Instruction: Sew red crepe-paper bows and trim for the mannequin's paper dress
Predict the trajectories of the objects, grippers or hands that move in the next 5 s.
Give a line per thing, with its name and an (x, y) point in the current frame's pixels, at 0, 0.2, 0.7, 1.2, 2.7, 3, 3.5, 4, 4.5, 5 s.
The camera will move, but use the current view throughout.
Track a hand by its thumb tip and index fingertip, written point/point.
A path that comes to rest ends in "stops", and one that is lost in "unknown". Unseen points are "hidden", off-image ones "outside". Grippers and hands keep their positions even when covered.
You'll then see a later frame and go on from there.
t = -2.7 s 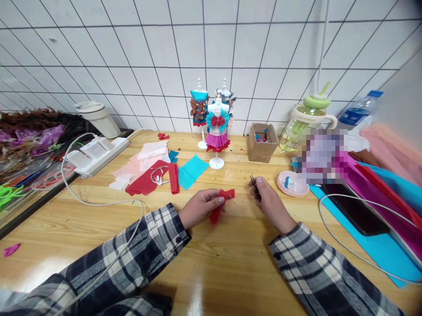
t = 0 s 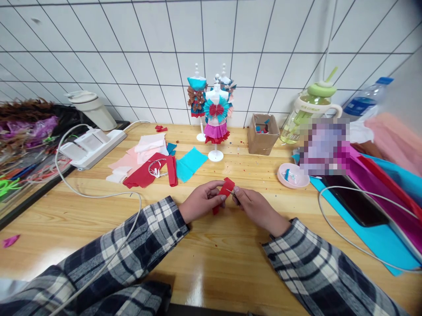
black thread snips: (235, 197) (235, 198) (234, 200) (234, 199) (235, 198) (235, 198) (234, 198) (247, 187) (256, 179) (245, 189)
small red crepe-paper strip: (223, 196) (223, 196) (224, 196) (225, 197) (224, 198) (225, 198) (226, 198) (216, 188) (221, 192) (222, 188)
small red crepe-paper strip: hidden hidden hidden hidden hidden hidden hidden (218, 174) (241, 183) (234, 184)
left hand: (229, 197)/(230, 186) (230, 199)/(232, 188) (230, 201)/(233, 188) (230, 201)/(232, 185) (229, 201)/(228, 179) (230, 204)/(231, 182) (229, 203)/(231, 182) (223, 187)/(219, 174) (226, 193)/(226, 181) (212, 187)/(217, 169)
right hand: (234, 187)/(238, 205) (234, 188)/(237, 205) (231, 189)/(237, 205) (232, 188)/(238, 205) (234, 188)/(238, 205) (233, 188)/(238, 203) (232, 189)/(236, 203) (244, 179)/(245, 195) (241, 183)/(241, 182) (241, 189)/(236, 185)

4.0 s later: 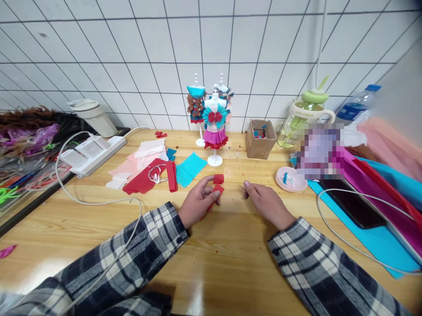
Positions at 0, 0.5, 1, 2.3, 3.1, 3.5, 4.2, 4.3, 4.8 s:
black thread snips: (247, 191) (255, 183) (245, 193) (247, 195) (244, 193) (240, 197) (233, 191) (233, 191) (242, 199)
small red crepe-paper strip: (216, 193) (222, 197) (222, 192) (227, 199) (227, 200) (226, 199) (226, 198) (227, 199) (225, 196)
small red crepe-paper strip: (218, 179) (242, 188) (234, 189) (231, 196) (228, 198) (226, 195) stops
left hand: (223, 192)/(219, 179) (227, 198)/(226, 186) (212, 192)/(217, 174) (223, 195)/(221, 197) (225, 197)/(225, 199) (220, 190)/(219, 193) (216, 196)/(222, 188) (221, 198)/(227, 190) (215, 191)/(221, 183)
right hand: (244, 184)/(245, 199) (241, 187)/(241, 186) (241, 194)/(236, 190) (238, 194)/(234, 193) (234, 197)/(231, 192) (229, 200)/(228, 201) (229, 193)/(230, 178) (230, 194)/(231, 180) (236, 201)/(230, 194)

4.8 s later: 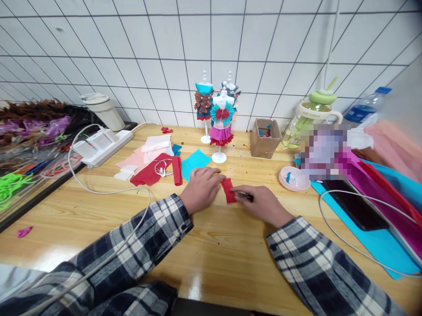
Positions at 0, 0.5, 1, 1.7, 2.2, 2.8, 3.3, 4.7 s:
black thread snips: (244, 195) (244, 193) (245, 191) (236, 193) (236, 201) (237, 201) (235, 200) (259, 187)
thin roll of white tape: (164, 168) (165, 168) (141, 144) (210, 175) (216, 187) (220, 190) (221, 193) (184, 170)
folded red crepe-paper piece: (177, 171) (177, 171) (179, 157) (182, 161) stops
left hand: (219, 186)/(225, 178) (166, 175)/(167, 168) (145, 150)/(143, 150) (210, 188)/(213, 171) (218, 202)/(223, 183) (220, 206)/(226, 186) (220, 210)/(229, 190) (181, 169)/(178, 156)
right hand: (239, 196)/(233, 190) (239, 195)/(234, 189) (241, 193)/(235, 187) (239, 188)/(234, 198) (236, 189)/(233, 206) (236, 189)/(236, 207) (233, 192)/(234, 207) (211, 199)/(206, 194)

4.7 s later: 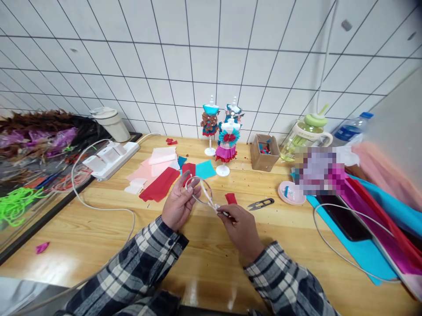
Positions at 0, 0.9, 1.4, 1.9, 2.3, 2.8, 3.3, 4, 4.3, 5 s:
thin roll of white tape: (198, 190) (196, 183) (199, 183) (211, 191) (232, 202) (234, 205) stops
white tape backing strip: (212, 202) (250, 161) (262, 154) stops
left hand: (194, 188)/(189, 174) (197, 188)/(192, 177) (202, 190)/(197, 188) (210, 198)/(214, 192) (237, 214)/(242, 212) (237, 215)/(240, 212) (238, 216)/(241, 213) (239, 216)/(241, 216) (236, 219)/(238, 223) (237, 226)/(238, 223)
right hand: (221, 215)/(216, 210) (281, 133)/(278, 139) (268, 134)/(270, 133) (259, 193)/(254, 188) (246, 204)/(246, 193) (245, 210)/(245, 211) (239, 215)/(235, 211) (240, 215)/(236, 211) (240, 217)/(238, 215) (245, 213)/(244, 214)

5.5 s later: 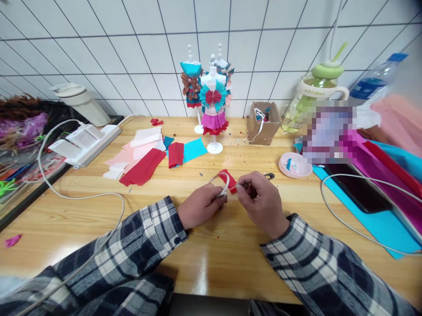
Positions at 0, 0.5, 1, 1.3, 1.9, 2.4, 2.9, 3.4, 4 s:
black thread snips: (266, 176) (266, 176) (258, 182) (246, 186) (233, 193) (241, 189) (257, 176) (263, 177) (272, 177)
small red crepe-paper strip: (228, 179) (228, 179) (228, 179) (228, 179) (228, 179) (228, 179) (228, 179) (228, 179) (220, 172)
thin roll of white tape: (220, 184) (204, 174) (203, 173) (207, 175) (212, 179) (213, 181) (178, 163) (178, 169) (175, 171)
left hand: (227, 196)/(222, 205) (220, 188)/(211, 191) (216, 184)/(208, 194) (217, 185)/(209, 197) (224, 192)/(214, 202) (224, 194)/(214, 202) (197, 173)/(191, 166) (187, 167)/(179, 168) (219, 190)/(222, 182)
right hand: (239, 187)/(238, 188) (238, 180)/(237, 187) (264, 183)/(260, 180) (246, 188)/(244, 188) (234, 190)/(233, 203) (238, 186)/(238, 197) (258, 179)/(258, 177) (249, 182)/(242, 181) (242, 188)/(238, 188)

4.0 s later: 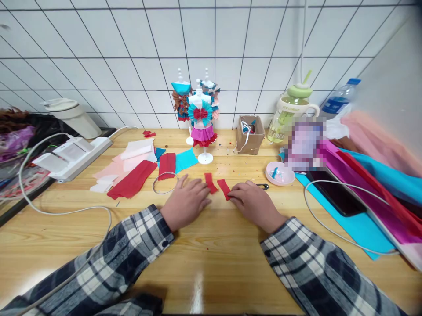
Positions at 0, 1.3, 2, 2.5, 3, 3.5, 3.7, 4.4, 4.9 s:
small red crepe-paper strip: (210, 183) (196, 176) stops
left hand: (209, 200)/(212, 192) (225, 201)/(223, 201) stops

